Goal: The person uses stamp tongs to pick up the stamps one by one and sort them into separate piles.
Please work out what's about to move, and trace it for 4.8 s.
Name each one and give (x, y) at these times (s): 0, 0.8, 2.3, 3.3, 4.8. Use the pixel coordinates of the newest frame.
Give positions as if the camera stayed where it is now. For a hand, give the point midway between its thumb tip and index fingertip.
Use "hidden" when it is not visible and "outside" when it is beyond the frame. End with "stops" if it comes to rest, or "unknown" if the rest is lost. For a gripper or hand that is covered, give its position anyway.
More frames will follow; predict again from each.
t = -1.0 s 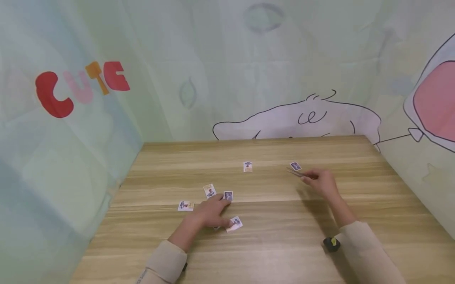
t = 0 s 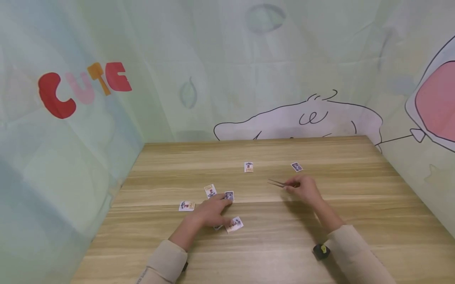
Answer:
metal stamp tongs: (278, 184) (265, 189) (247, 195) (244, 190) (244, 190)
right hand: (276, 186) (263, 191) (245, 194) (243, 189) (243, 189)

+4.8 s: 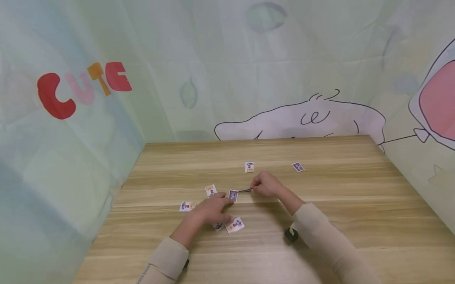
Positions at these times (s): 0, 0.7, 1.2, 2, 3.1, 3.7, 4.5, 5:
metal stamp tongs: (245, 190) (245, 190) (250, 188) (268, 189) (285, 186) (298, 181) (307, 176) (311, 172)
dark blue stamp: (233, 196) (233, 195) (237, 192) (253, 190) (269, 186) (283, 180) (292, 173) (296, 169)
left hand: (225, 209) (225, 209) (224, 207) (214, 205) (212, 209) unknown
right hand: (244, 190) (244, 189) (249, 188) (266, 189) (282, 186) (294, 183) (303, 178) (307, 175)

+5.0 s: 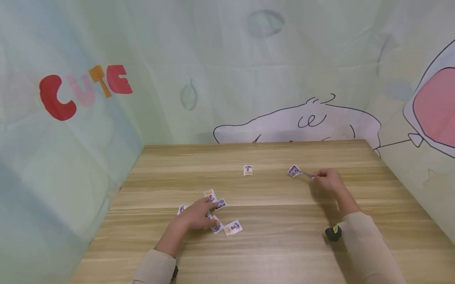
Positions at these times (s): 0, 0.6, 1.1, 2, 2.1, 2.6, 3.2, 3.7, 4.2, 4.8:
metal stamp tongs: (309, 174) (310, 171) (310, 172) (295, 171) (293, 172) (281, 175) (269, 183) (257, 190) (247, 196) (239, 200)
right hand: (304, 177) (306, 174) (307, 175) (292, 174) (289, 175) (278, 177) (266, 184) (256, 192) (246, 197) (238, 201)

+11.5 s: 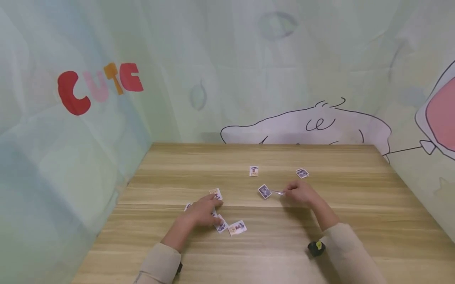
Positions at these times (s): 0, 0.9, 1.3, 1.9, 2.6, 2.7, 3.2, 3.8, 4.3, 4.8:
metal stamp tongs: (279, 193) (300, 185) (307, 183) (316, 180) (317, 180) (317, 181) (321, 182) (314, 179) (296, 183) (284, 185)
dark blue stamp: (264, 192) (286, 181) (294, 178) (302, 174) stops
right hand: (276, 193) (295, 185) (302, 183) (310, 181) (312, 182) (312, 183) (318, 185) (308, 180) (291, 184) (282, 187)

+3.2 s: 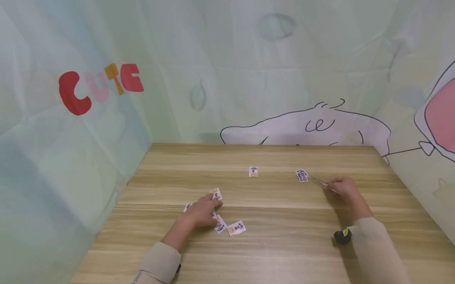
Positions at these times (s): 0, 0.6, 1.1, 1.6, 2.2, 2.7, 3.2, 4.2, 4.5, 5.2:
metal stamp tongs: (321, 182) (313, 179) (296, 184) (284, 186) (279, 183) (271, 182) (262, 183) (242, 192) (238, 193) (231, 193)
right hand: (317, 186) (307, 181) (291, 185) (282, 188) (277, 185) (270, 183) (259, 184) (240, 193) (236, 193) (229, 192)

